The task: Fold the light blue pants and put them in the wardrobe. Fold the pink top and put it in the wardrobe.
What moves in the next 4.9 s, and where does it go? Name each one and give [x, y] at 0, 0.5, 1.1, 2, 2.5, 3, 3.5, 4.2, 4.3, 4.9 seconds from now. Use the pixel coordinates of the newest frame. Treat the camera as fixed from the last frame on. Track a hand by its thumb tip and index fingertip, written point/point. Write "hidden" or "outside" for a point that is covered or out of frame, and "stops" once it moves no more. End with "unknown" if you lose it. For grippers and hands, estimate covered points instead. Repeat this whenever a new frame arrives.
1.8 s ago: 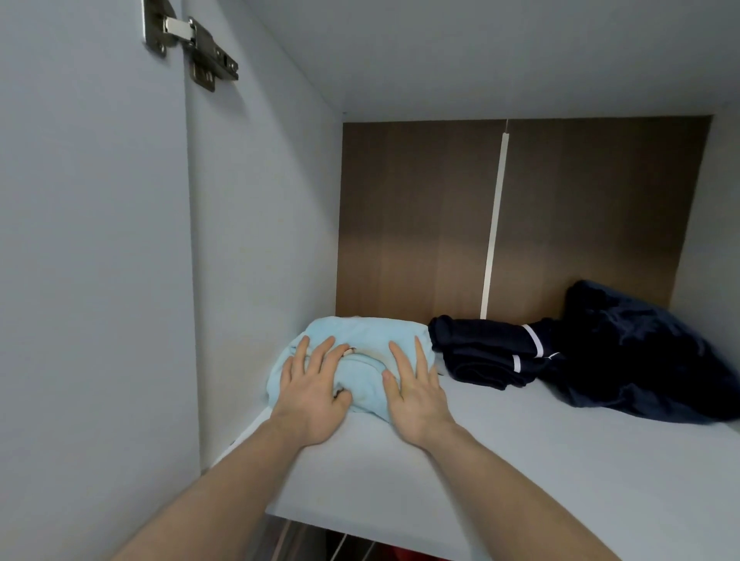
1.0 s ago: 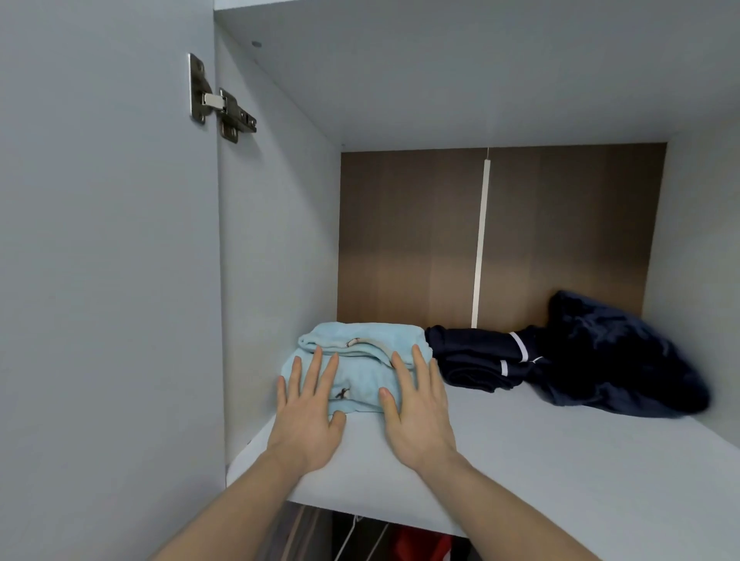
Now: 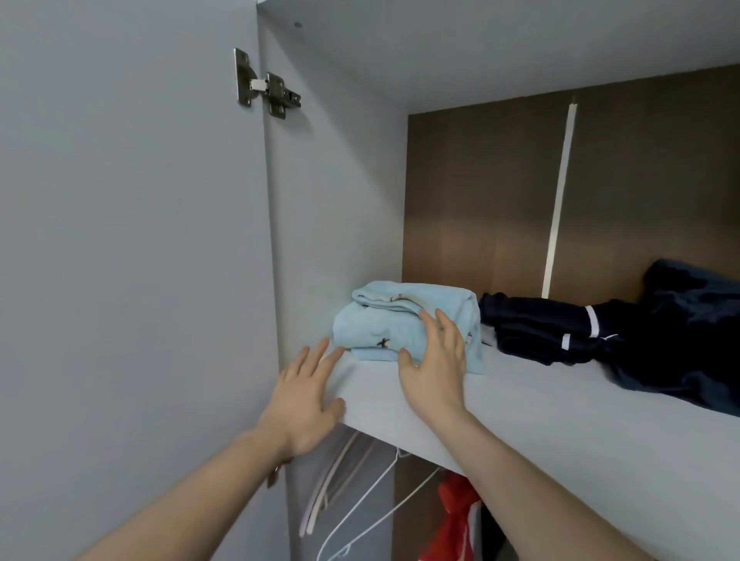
left hand: [338, 398]/[337, 344] outside unknown
right hand: [402, 351]/[418, 314] outside unknown

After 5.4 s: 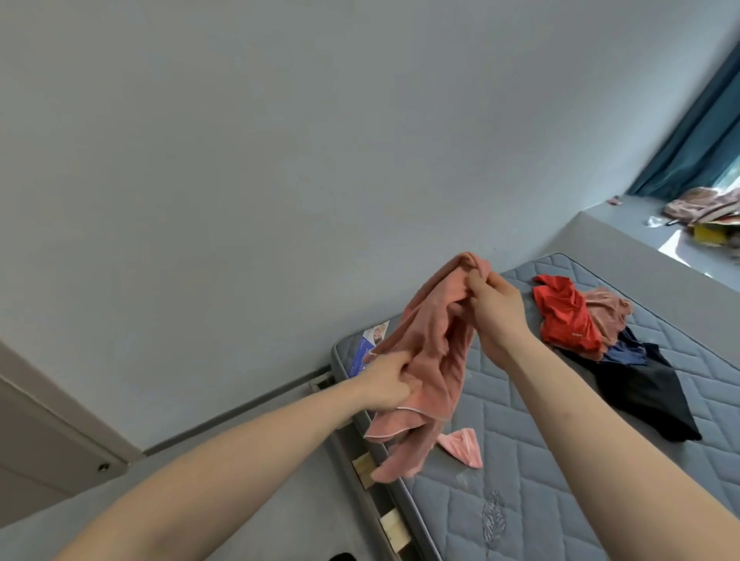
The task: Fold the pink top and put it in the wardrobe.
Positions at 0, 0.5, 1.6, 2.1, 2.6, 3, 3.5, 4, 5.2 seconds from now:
pink pajama top: [430, 359] [412, 372] [518, 412] [516, 481] [556, 488] [554, 442] [544, 432] [510, 434] [489, 446]
left hand: [416, 374]/[416, 370] [470, 274]/[476, 271] [484, 315]/[509, 310] [482, 368]/[472, 383] [509, 436]/[523, 399] [519, 373]/[521, 374] [488, 347]/[471, 346] [500, 320]/[469, 311] [437, 473]/[472, 460]
right hand: [468, 275]/[460, 272] [418, 352]/[434, 336] [665, 349]/[637, 370] [641, 433]/[620, 421] [649, 417]/[634, 402] [701, 421]/[687, 431] [683, 438]/[667, 441] [717, 423]/[701, 419] [530, 549]/outside

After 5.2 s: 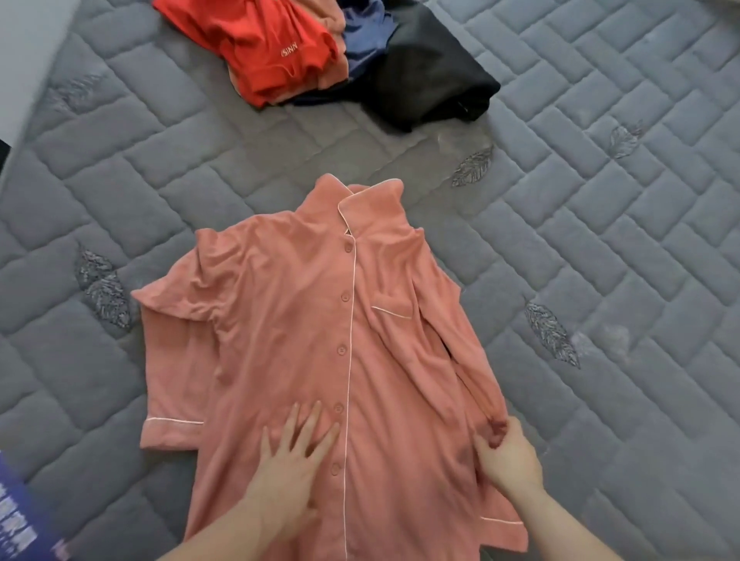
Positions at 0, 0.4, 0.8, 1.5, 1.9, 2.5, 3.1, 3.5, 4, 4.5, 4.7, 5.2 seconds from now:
pink pajama top: [335, 370] [336, 375] [343, 382] [329, 382] [326, 387] [340, 389] [348, 381] [346, 383] [349, 381] [370, 378] [377, 378] [356, 370]
left hand: [315, 509]/[335, 420] [313, 499]/[336, 420] [332, 492]/[339, 422] [181, 430]/[148, 407] [129, 378]/[144, 384] outside/[301, 555] [332, 481]/[326, 421] [285, 536]/[275, 497] [249, 522]/[215, 514] outside/[336, 506] outside/[381, 506] [291, 526]/[306, 516]
right hand: [472, 437]/[488, 430] [479, 433]/[491, 431] [584, 393]/[590, 416] [378, 481]/[389, 457] [415, 507]/[423, 470] [409, 443]/[418, 422] [386, 519]/[384, 519] [408, 532]/[399, 519] [423, 536]/[443, 493] [445, 542]/[458, 529] [453, 547]/[445, 528] outside/[341, 523]

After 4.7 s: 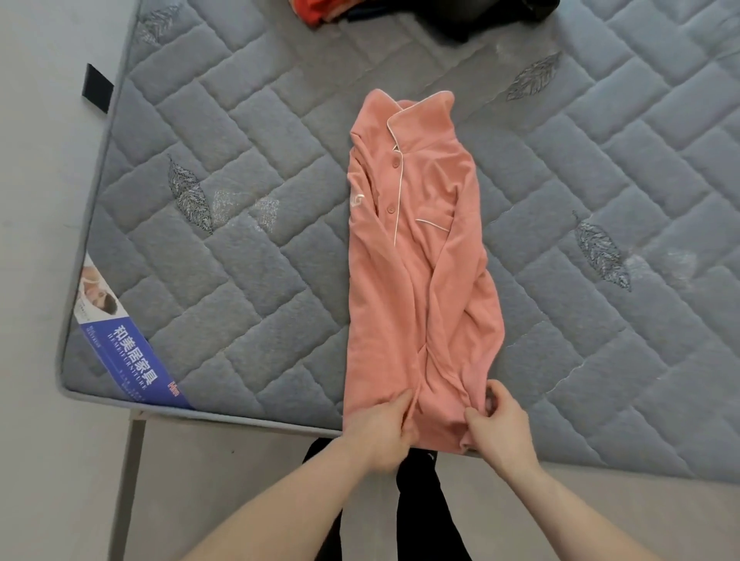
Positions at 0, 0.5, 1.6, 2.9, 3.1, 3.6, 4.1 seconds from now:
pink pajama top: [416, 278] [397, 272] [406, 256] [407, 296] stops
left hand: [411, 427]/[414, 384] [337, 386]/[350, 381] [372, 126]/[366, 140] [378, 278]/[374, 261] [398, 252]/[393, 206] [397, 293]/[373, 224] [397, 295]/[373, 226]
right hand: [475, 418]/[469, 402] [387, 429]/[378, 394] [440, 152]/[472, 140] [457, 278]/[449, 264] [429, 259]/[452, 213] [410, 292]/[458, 244] [408, 292]/[460, 246]

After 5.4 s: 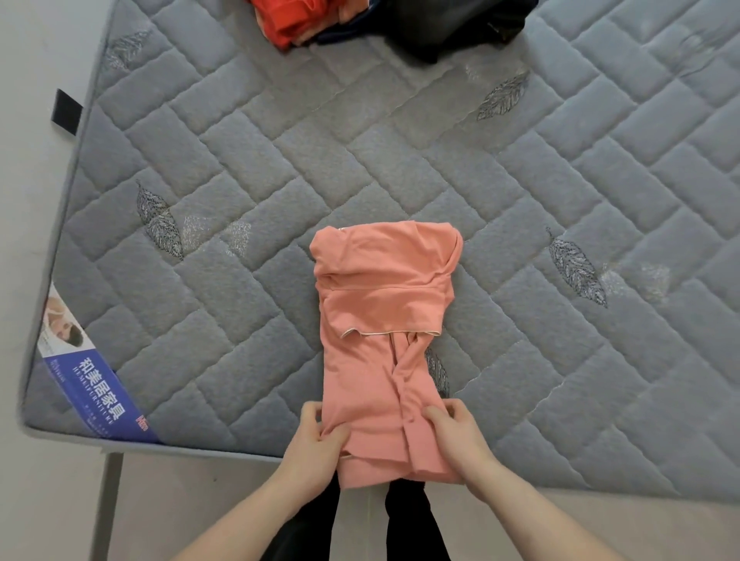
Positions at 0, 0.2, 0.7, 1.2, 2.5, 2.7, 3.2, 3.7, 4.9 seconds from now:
pink pajama top: [385, 347] [389, 331] [383, 272] [379, 272] [372, 287] [372, 298] [372, 318] [372, 327] hidden
left hand: [348, 429]/[338, 414] [359, 380]/[355, 337] [345, 231]/[355, 239] [331, 239]/[331, 249] [354, 246]/[348, 207] [371, 271]/[356, 260] [346, 256]/[329, 257] [343, 299]/[341, 293] unknown
right hand: [423, 409]/[428, 410] [433, 368]/[433, 344] [453, 219]/[428, 254] [418, 248]/[435, 263] [400, 248]/[427, 223] [384, 270]/[394, 257] [414, 276]/[438, 260] [399, 307]/[409, 285] unknown

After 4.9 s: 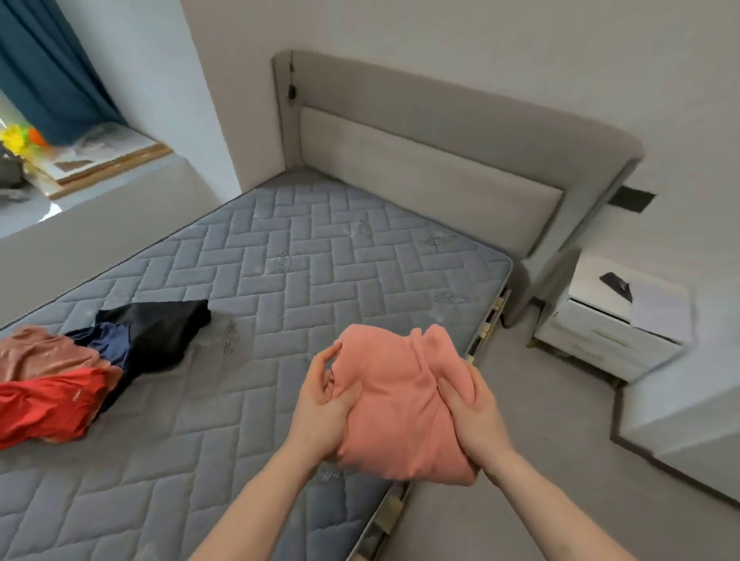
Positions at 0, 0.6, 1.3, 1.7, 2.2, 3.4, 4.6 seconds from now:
pink pajama top: [401, 403] outside outside outside hidden hidden hidden
left hand: [359, 390]/[347, 350] outside outside outside unknown
right hand: [434, 373]/[439, 360] outside outside outside unknown

